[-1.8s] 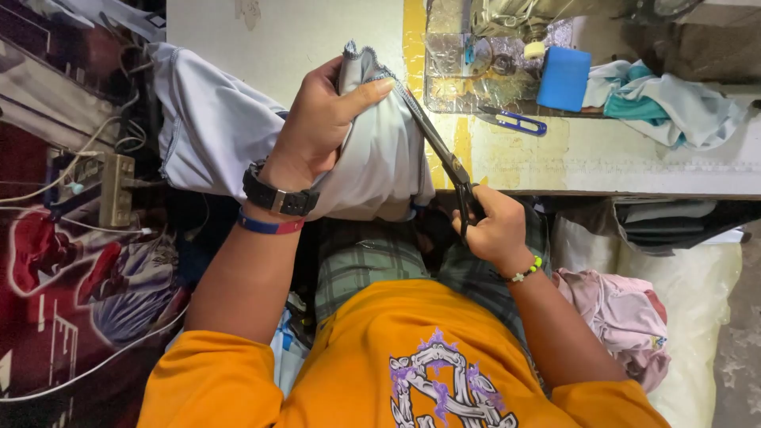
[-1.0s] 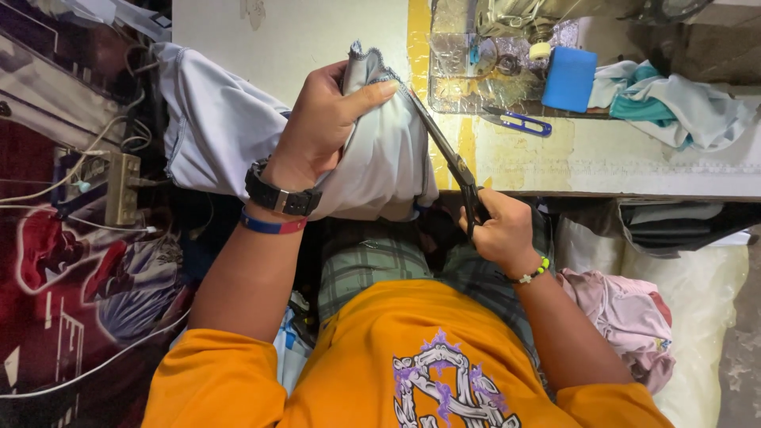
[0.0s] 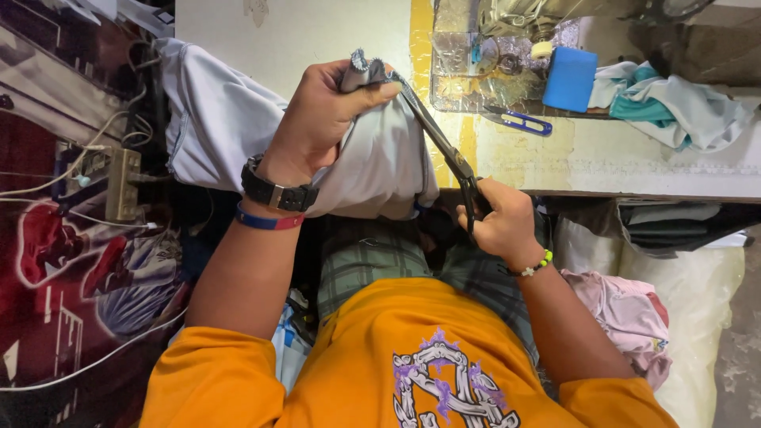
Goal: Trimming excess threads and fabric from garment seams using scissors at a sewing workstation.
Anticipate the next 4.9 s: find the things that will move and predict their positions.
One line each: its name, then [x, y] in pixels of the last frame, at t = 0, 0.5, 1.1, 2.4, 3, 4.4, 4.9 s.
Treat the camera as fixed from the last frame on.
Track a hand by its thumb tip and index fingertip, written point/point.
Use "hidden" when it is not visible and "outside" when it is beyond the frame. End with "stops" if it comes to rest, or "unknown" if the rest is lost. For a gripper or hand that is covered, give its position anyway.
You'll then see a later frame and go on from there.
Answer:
left hand: [397, 89]/[394, 81] [394, 90]/[388, 92] [396, 94]/[383, 92] [393, 77]/[388, 81] [388, 76]/[388, 79] [385, 75]/[384, 70] [385, 83]/[383, 80]

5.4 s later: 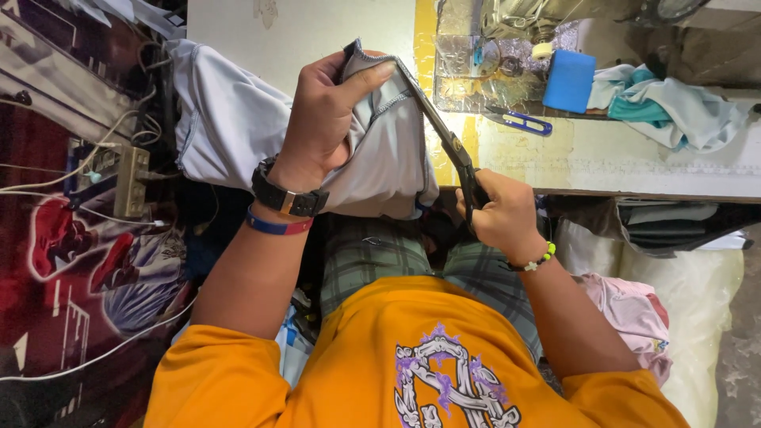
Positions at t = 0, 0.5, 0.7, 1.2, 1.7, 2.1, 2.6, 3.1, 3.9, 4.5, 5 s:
light grey jersey with blue trim: [352, 145] [354, 144] [355, 144] [340, 114] [360, 83] [306, 104] [304, 106] [305, 109] stops
large black tailor scissors: [455, 150] [456, 152] [458, 151] [497, 214] [598, 176] [601, 115] stops
small blue thread snips: [518, 121] [518, 121] [518, 121] [518, 121] [518, 121] [518, 121] [515, 115] [516, 130] [425, 156] [420, 154] [425, 159]
left hand: [390, 68]/[390, 60] [392, 70]/[392, 63] [393, 71]/[395, 63] [375, 26]/[375, 20] outside [338, 129]/[334, 130] [353, 133]/[358, 117] [372, 139]/[380, 132] [388, 148]/[388, 142] stops
right hand: [461, 191]/[484, 206] [459, 192]/[482, 210] [451, 201]/[482, 210] [493, 254]/[509, 261] [566, 222]/[594, 235] [579, 168]/[610, 153] [525, 130]/[523, 117] [518, 143]/[510, 134] [416, 166]/[428, 162] stops

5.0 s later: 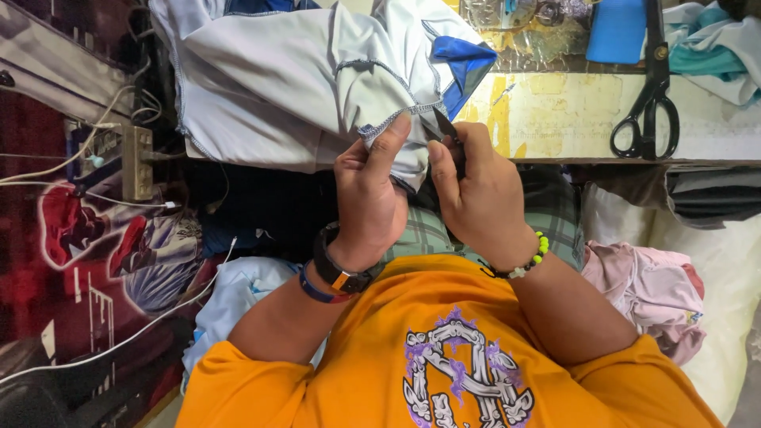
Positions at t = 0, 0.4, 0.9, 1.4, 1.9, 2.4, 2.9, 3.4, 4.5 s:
small blue thread snips: [449, 136] [450, 136] [449, 136] [450, 137] [449, 132] [468, 119] [457, 96] [472, 68] [437, 125]
left hand: [406, 121]/[407, 111] [405, 122]/[406, 113] [406, 123]/[407, 115] [402, 122]/[403, 112] [411, 124]/[408, 111] [378, 113]/[382, 106] [355, 111]/[349, 101] [395, 123]/[395, 104] [403, 127]/[403, 113]
right hand: [437, 145]/[448, 140] [437, 147]/[448, 141] [436, 145]/[446, 143] [437, 144]/[448, 140] [438, 140]/[448, 139] [433, 130]/[435, 111] [425, 103]/[422, 107] [459, 83]/[456, 85] [424, 133]/[436, 126]

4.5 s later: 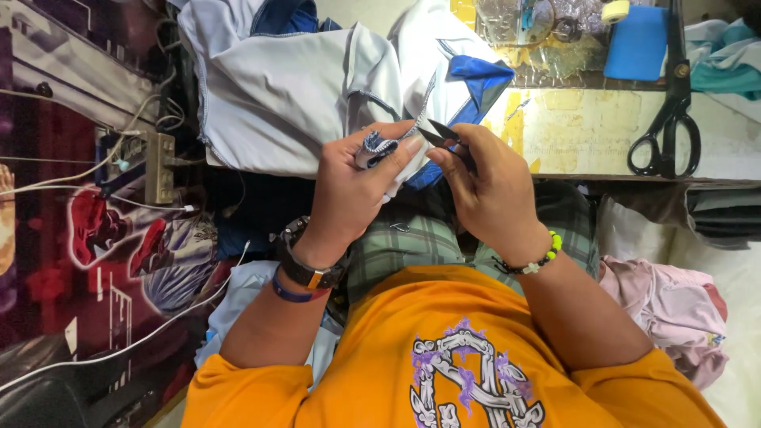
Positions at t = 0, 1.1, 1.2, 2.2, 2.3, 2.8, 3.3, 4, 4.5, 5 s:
left hand: [416, 143]/[416, 129] [421, 142]/[419, 132] [420, 144]/[418, 130] [419, 148]/[417, 134] [420, 150]/[418, 136] [419, 152]/[417, 138] [417, 153]/[419, 141] [416, 151]/[414, 138] [418, 149]/[416, 138] [421, 152]/[422, 143]
right hand: [437, 148]/[449, 141] [444, 152]/[454, 145] [440, 154]/[453, 146] [446, 153]/[457, 146] [439, 157]/[452, 150] [438, 155]/[449, 147] [436, 159]/[442, 155] [440, 158]/[450, 150] [440, 156]/[451, 149] [438, 157]/[444, 154]

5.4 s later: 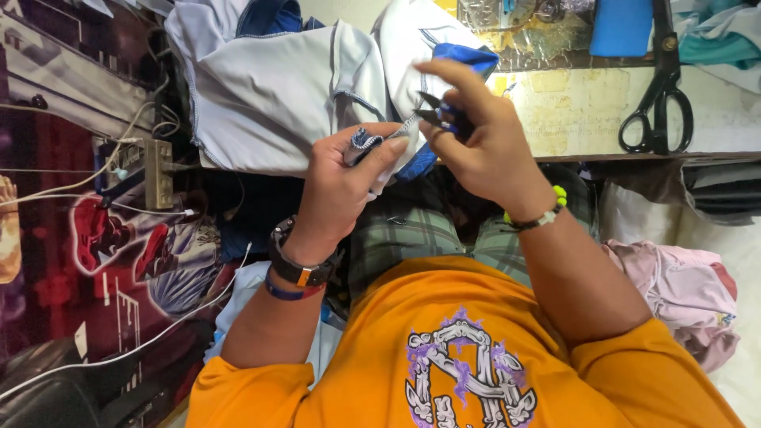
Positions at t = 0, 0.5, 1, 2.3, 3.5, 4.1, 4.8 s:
small blue thread snips: [445, 114] [453, 144] [438, 159] stops
left hand: [399, 142]/[405, 137] [403, 163]/[408, 143] [394, 171]/[406, 160] [406, 169]/[413, 156] [399, 161]/[405, 153] stops
right hand: [424, 122]/[417, 74] [429, 150]/[439, 126] [436, 178]/[440, 163] [449, 168]/[442, 163] [437, 176]/[438, 165] [437, 176]/[438, 166] [434, 175]/[440, 158]

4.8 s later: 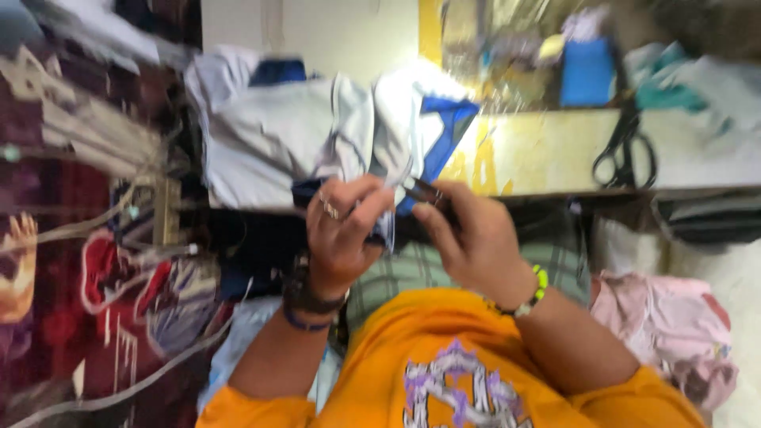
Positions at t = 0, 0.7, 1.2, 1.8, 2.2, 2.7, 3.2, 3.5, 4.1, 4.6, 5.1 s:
light grey jersey with blue trim: [326, 137] [323, 141] [322, 138] [304, 136] [304, 141] [313, 143] [311, 141] [313, 144] [312, 145] [317, 146] [322, 143]
small blue thread snips: [426, 194] [440, 194] [520, 137] [539, 122] [540, 123] [513, 130] [456, 179] [457, 179] [459, 190] [455, 195] [461, 198]
left hand: [389, 200]/[397, 191] [375, 211]/[401, 189] [383, 170]/[369, 162] [375, 134]/[367, 130] [364, 130]/[379, 110] [416, 155]/[416, 150] [419, 175]/[418, 171] [410, 177]/[412, 172] [421, 179]/[422, 175] [423, 181]/[426, 179] [419, 182]/[419, 180]
right hand: [422, 210]/[427, 196] [420, 198]/[411, 174] [493, 121]/[489, 115] [505, 107]/[506, 113] [505, 100]/[505, 107] [492, 118]/[482, 112] [434, 183]/[429, 169] [441, 178]/[429, 167] [460, 187]/[432, 166] [458, 189]/[438, 177] [465, 187]/[440, 169]

